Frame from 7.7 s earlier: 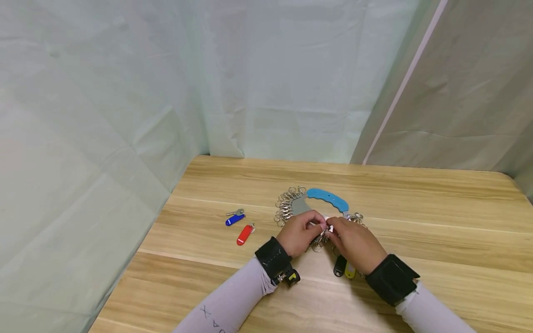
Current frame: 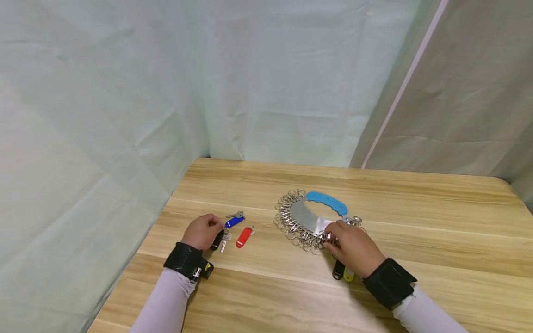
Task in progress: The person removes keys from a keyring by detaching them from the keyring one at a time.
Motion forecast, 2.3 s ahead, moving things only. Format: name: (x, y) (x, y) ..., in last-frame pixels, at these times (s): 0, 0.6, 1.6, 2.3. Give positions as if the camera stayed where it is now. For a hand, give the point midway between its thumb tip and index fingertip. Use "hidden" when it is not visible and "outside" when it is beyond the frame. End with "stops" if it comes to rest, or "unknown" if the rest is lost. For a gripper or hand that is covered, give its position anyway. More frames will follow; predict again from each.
left hand: (212, 225) (211, 226) (220, 216) (247, 213)
right hand: (316, 241) (316, 242) (319, 233) (333, 225)

